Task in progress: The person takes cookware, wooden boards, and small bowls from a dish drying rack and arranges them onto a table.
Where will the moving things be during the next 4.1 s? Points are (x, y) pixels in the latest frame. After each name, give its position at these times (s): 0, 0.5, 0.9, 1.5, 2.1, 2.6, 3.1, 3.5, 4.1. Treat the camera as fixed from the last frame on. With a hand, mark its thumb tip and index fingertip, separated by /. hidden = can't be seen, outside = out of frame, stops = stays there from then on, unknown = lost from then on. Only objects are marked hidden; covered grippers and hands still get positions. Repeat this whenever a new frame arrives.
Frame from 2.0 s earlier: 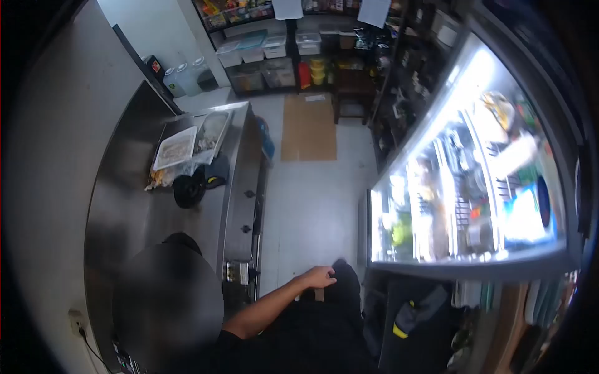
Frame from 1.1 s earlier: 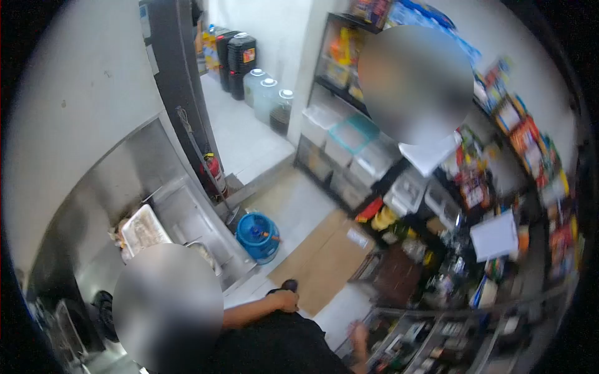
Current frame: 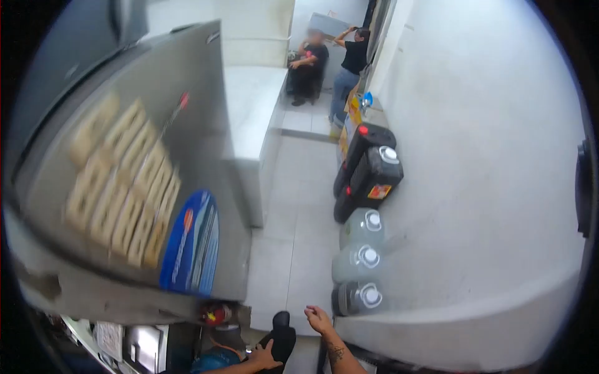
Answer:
left hand: (280, 361)/(268, 340) (268, 255)/(259, 257) (299, 155)/(292, 158) (315, 85)/(312, 86) (311, 76)/(306, 80) (303, 70)/(300, 73) (290, 77)/(282, 81) (252, 58)/(247, 62) (240, 44)/(234, 43)
right hand: (305, 310)/(306, 306) (343, 260)/(342, 267) (339, 187)/(341, 194) (328, 110)/(326, 112) (326, 80)/(326, 86) (314, 72)/(313, 76) (299, 71)/(298, 73) (262, 47)/(261, 43) (248, 47)/(251, 44)

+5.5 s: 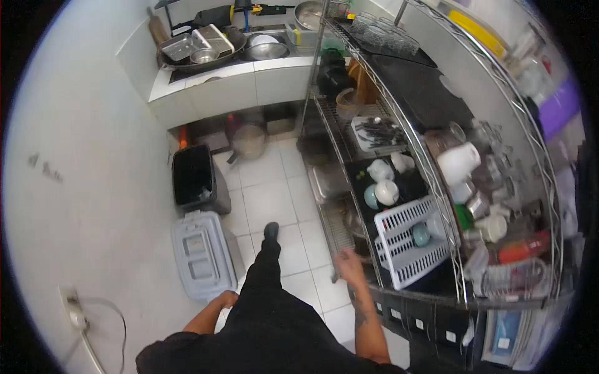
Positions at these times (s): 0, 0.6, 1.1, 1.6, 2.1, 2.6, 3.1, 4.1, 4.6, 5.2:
small square black grill pan: hidden hidden hidden hidden hidden hidden (343, 105) (303, 84) (271, 80) (292, 80)
small square black grill pan: hidden hidden hidden hidden hidden hidden hidden (333, 71) (331, 73) (354, 92)
clear round plastic container: (349, 103) (347, 89) hidden hidden hidden hidden hidden hidden hidden hidden
left hand: (240, 304)/(241, 299) (233, 136)/(229, 138) (275, 98)/(275, 99) (310, 78)/(313, 78) (300, 101)/(302, 101) (317, 83)/(319, 83) (308, 89)/(309, 88) (284, 85)/(272, 87) (258, 84)/(249, 87) (279, 78)/(269, 86)
right hand: (337, 257)/(342, 250) (347, 101)/(350, 99) (371, 113)/(372, 118) (318, 81)/(345, 87) (317, 80)/(342, 88) (348, 79)/(359, 86) (351, 103)/(361, 108) (327, 75)/(345, 82) (321, 81)/(338, 86) (358, 99)/(358, 105)

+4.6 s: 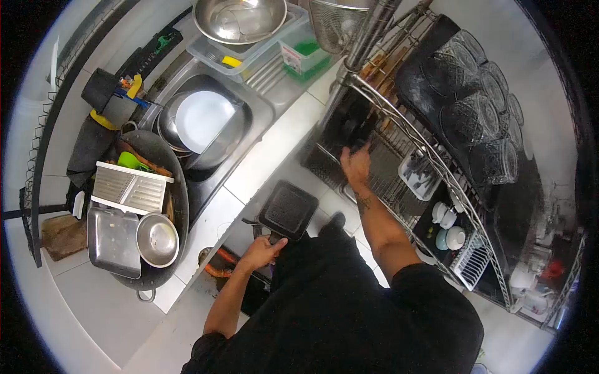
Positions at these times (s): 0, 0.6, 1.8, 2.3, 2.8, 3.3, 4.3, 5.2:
small square black grill pan: (288, 209) (322, 196) (377, 182) (380, 178) (385, 182) (388, 184) (396, 186) (389, 172)
small square black grill pan: (355, 126) (414, 165) hidden hidden hidden hidden hidden hidden
stack of black cast-iron grill plates: (339, 117) (339, 117) (339, 117) (339, 117) (339, 117) (339, 117) (370, 150) hidden
left hand: (284, 240)/(275, 250) (307, 212)/(301, 231) (365, 208)/(356, 211) (366, 145)/(353, 137) (360, 146)/(351, 137) (367, 149)/(359, 143) (373, 134)/(375, 121) (350, 95)/(347, 88)
right hand: (346, 149)/(371, 143) (423, 179)/(419, 178) (371, 195)/(350, 207) (368, 190)/(360, 194) (373, 195)/(365, 203) (374, 197)/(369, 209) (384, 207)/(377, 220) (384, 185)/(373, 193)

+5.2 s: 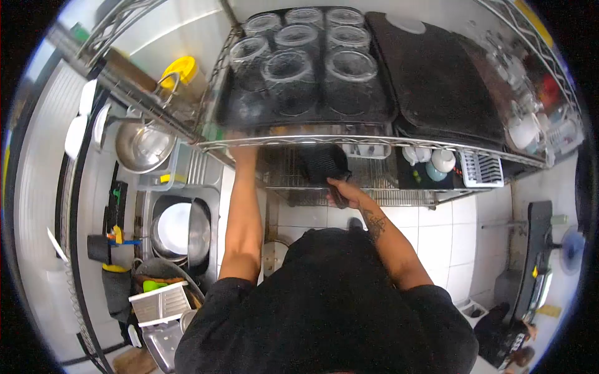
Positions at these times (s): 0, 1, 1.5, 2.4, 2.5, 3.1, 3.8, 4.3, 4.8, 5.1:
stack of black cast-iron grill plates: hidden (323, 167) (325, 167) (325, 166) (325, 166) (333, 177) (471, 256) (519, 293) (511, 337) (504, 356)
left hand: (250, 137)/(245, 134) (332, 203)/(335, 200) (343, 201)/(348, 197) (296, 143)/(288, 143) (301, 140)/(292, 137) (315, 152)/(310, 155) (470, 223)/(455, 223) (526, 281)/(521, 270) (511, 343)/(510, 335) (499, 367)/(498, 360)
right hand: (329, 178)/(327, 190) (340, 175)/(340, 181) (342, 170)/(348, 171) (345, 166)/(340, 168) (347, 163)/(338, 167) (351, 177)/(351, 182) (468, 261)/(459, 260) (508, 302)/(505, 299) (504, 340)/(505, 337) (500, 355)/(499, 353)

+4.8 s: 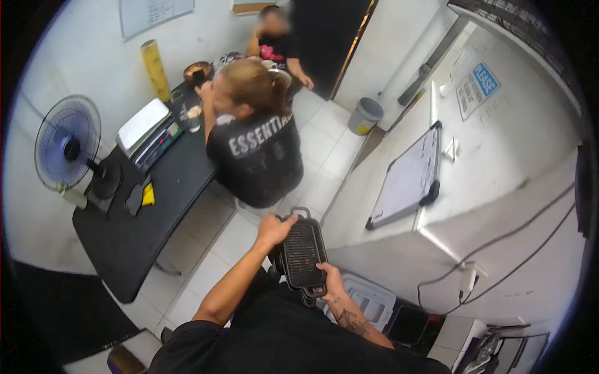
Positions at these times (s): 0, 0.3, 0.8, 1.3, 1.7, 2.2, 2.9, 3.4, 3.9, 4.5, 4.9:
stack of black cast-iron grill plates: (303, 252) (320, 207) (353, 149) (365, 105) (389, 89) (434, 115) (503, 162) (520, 207) (529, 234) (526, 267) (523, 294)
left hand: (295, 217)/(277, 218) (329, 171)/(311, 173) (366, 123)/(350, 123) (370, 87)/(360, 88) (397, 79)/(389, 78) (445, 111)/(441, 112) (507, 163)/(502, 165) (523, 203)/(519, 203) (534, 231)/(530, 230) (532, 265)/(529, 264) (528, 295)/(526, 296)
right hand: (320, 265)/(312, 267) (329, 219)/(322, 219) (360, 153)/(355, 152) (376, 105)/(372, 109) (394, 91)/(390, 92) (439, 115)/(436, 117) (507, 160)/(506, 160) (525, 210)/(522, 210) (532, 238)/(529, 237) (526, 271)/(525, 269) (524, 296)/(522, 295)

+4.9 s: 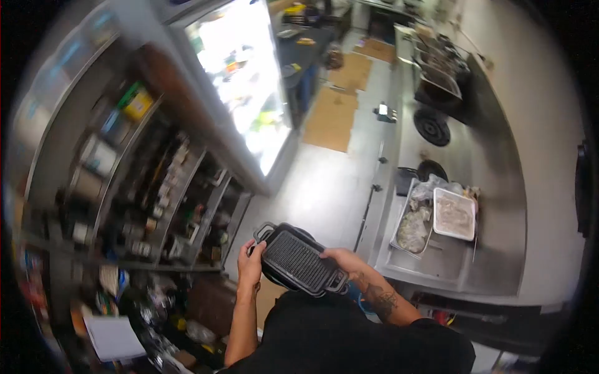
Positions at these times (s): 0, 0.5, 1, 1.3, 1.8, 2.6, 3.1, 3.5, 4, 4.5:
stack of black cast-iron grill plates: (298, 260) (328, 123) (330, 51) (325, 22) outside (250, 0) (248, 3) outside hidden hidden
left hand: (264, 244)/(255, 240) (304, 101)/(300, 106) (314, 36)/(309, 43) (309, 12)/(307, 16) outside outside outside/(231, 1) (295, 2)/(294, 4) (334, 74)/(340, 82) (338, 130)/(342, 139)
right hand: (323, 253)/(319, 259) (346, 118)/(340, 123) (344, 53)/(339, 56) (335, 20)/(333, 23) outside outside outside outside (302, 35)/(301, 37) (309, 86)/(308, 89)

